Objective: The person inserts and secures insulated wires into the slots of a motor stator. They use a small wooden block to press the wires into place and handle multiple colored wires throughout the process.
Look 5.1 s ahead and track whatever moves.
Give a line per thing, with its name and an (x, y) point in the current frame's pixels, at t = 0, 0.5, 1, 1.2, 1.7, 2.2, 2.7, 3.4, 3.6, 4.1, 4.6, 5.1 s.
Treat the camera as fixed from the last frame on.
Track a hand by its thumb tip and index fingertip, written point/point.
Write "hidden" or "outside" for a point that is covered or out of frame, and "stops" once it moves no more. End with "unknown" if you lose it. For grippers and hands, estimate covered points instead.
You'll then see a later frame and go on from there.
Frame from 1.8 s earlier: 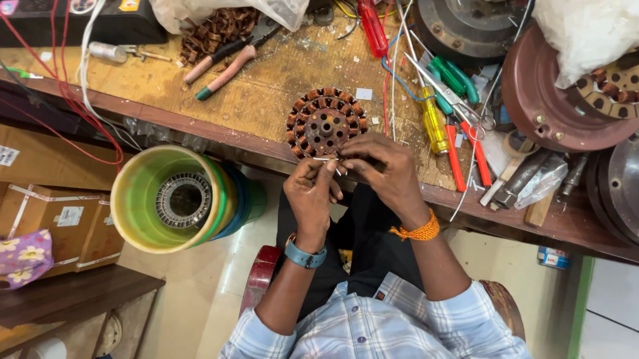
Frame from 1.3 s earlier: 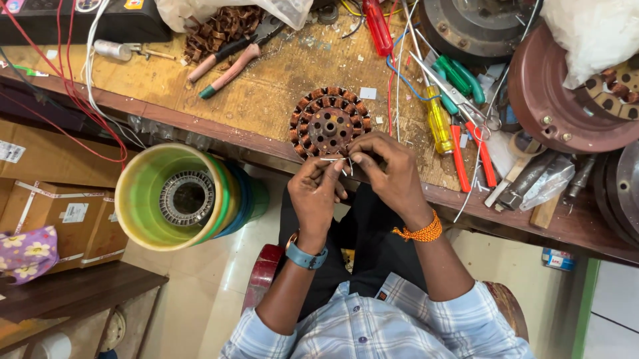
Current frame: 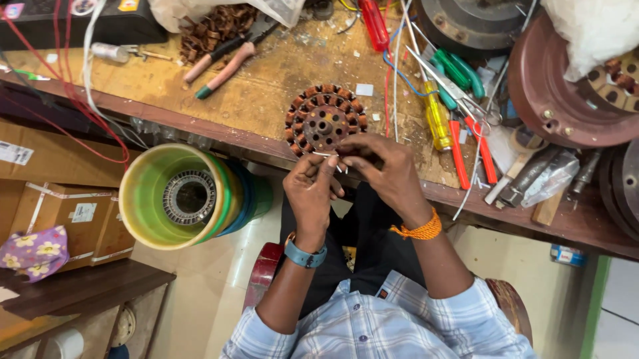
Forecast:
copper-wound motor stator: (326, 123) (324, 123) (323, 123) (323, 124) (324, 123) (324, 122) (325, 122) (327, 122) (327, 121) (332, 117) (341, 117) (348, 115)
short white insulating sleeve: (324, 155) (319, 154) (324, 161) (325, 158) (330, 161) (328, 159) (335, 157) (337, 155) (339, 155) hidden hidden hidden
left hand: (333, 158)/(335, 160) (331, 156)/(336, 159) (335, 161)/(336, 158) (333, 161)/(336, 158) (338, 163)/(338, 157) (335, 161)/(336, 156) (334, 162)/(334, 153) (324, 162)/(323, 151) (322, 158)/(323, 147) (347, 148)/(347, 134) (301, 127)/(289, 104) (316, 132)/(313, 119)
right hand: (347, 159)/(347, 143) (343, 158)/(347, 148) (344, 158)/(348, 148) (348, 158)/(348, 148) (347, 161)/(346, 153) (347, 157)/(349, 150) (348, 155)/(350, 147) (349, 153)/(351, 144) (351, 157)/(352, 141) (365, 139)/(362, 133) (371, 135)/(368, 126) (378, 131)/(374, 125)

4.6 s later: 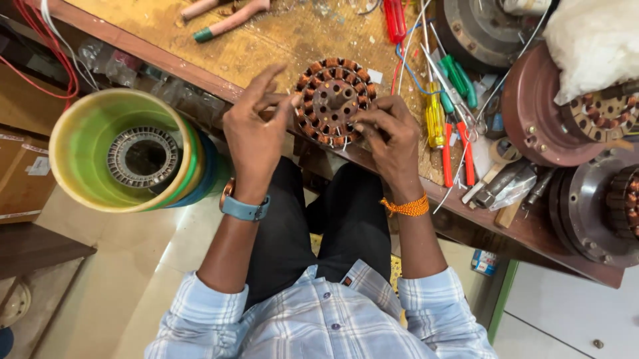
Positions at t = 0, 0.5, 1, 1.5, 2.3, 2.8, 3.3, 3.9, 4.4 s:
copper-wound motor stator: (333, 101) (342, 100) (346, 100) (345, 98) (343, 97) (340, 99) (322, 108) (326, 103) (332, 101)
left hand: (296, 100)/(288, 73) (308, 109)/(307, 96) (315, 115)/(313, 101) (325, 130)/(318, 105) (327, 133)/(331, 129) (321, 127)/(325, 119) (297, 155)/(298, 143) (315, 143)/(317, 138) (350, 159)/(361, 152)
right hand: (358, 125)/(358, 116) (365, 123)/(364, 115) (373, 123)/(375, 110) (347, 124)/(352, 109) (349, 134)/(349, 124) (343, 143)/(346, 135) (324, 159)/(327, 152) (347, 155)/(349, 150) (436, 134)/(428, 133)

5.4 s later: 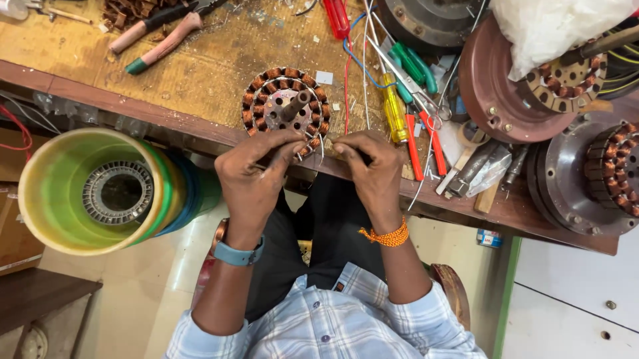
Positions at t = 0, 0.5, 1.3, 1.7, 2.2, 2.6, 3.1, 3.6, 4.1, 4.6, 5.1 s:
copper-wound motor stator: (286, 110) (284, 109) (275, 111) (272, 116) (275, 117) (279, 114) (284, 112) (288, 112) stops
left hand: (300, 144)/(295, 131) (305, 143)/(299, 129) (312, 153)/(319, 141) (308, 159)/(318, 139) (312, 155)/(322, 138) (318, 154)/(327, 138) (322, 148)/(328, 135) stops
right hand: (339, 145)/(339, 139) (342, 149)/(343, 144) (338, 150)/(335, 146) (334, 151)/(333, 152) (338, 148)/(339, 155) (370, 154)/(373, 132) (346, 179)/(341, 149) (350, 154)/(360, 123) (345, 170)/(364, 164) (356, 181)/(358, 181) (342, 141)/(344, 135)

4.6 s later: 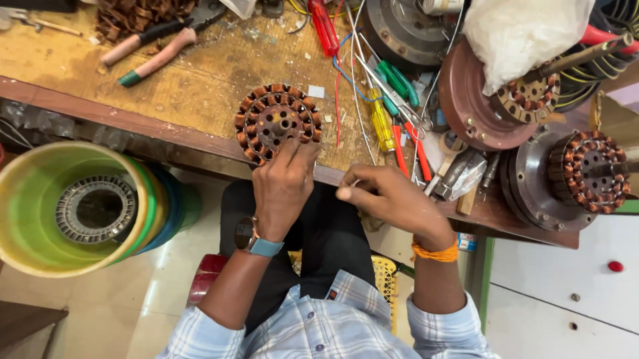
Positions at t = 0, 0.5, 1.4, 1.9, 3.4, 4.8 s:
left hand: (312, 155)/(312, 144) (310, 158)/(315, 147) (309, 148)/(307, 141) (311, 153)/(309, 148) (319, 154)/(312, 123) (308, 148)/(305, 138)
right hand: (346, 189)/(347, 190) (331, 151)/(332, 146) (362, 153)/(348, 144) (357, 130)/(347, 125) (326, 146)/(326, 142) (337, 161)/(340, 136)

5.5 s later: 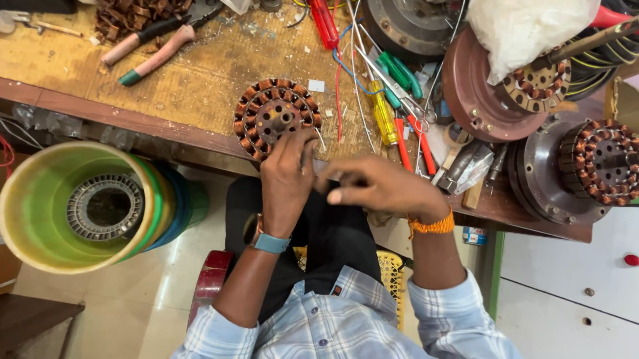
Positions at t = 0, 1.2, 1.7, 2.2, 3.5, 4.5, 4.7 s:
left hand: (311, 144)/(310, 132) (318, 142)/(316, 136) (319, 141)/(316, 136) (316, 141)/(311, 138) (270, 134)/(262, 115) (272, 136)/(269, 118) (271, 136)/(269, 119)
right hand: (333, 196)/(326, 177) (376, 117)/(376, 94) (352, 134)/(355, 129) (355, 136)/(345, 127) (302, 148)/(304, 141) (307, 152)/(310, 150) (306, 151)/(309, 149)

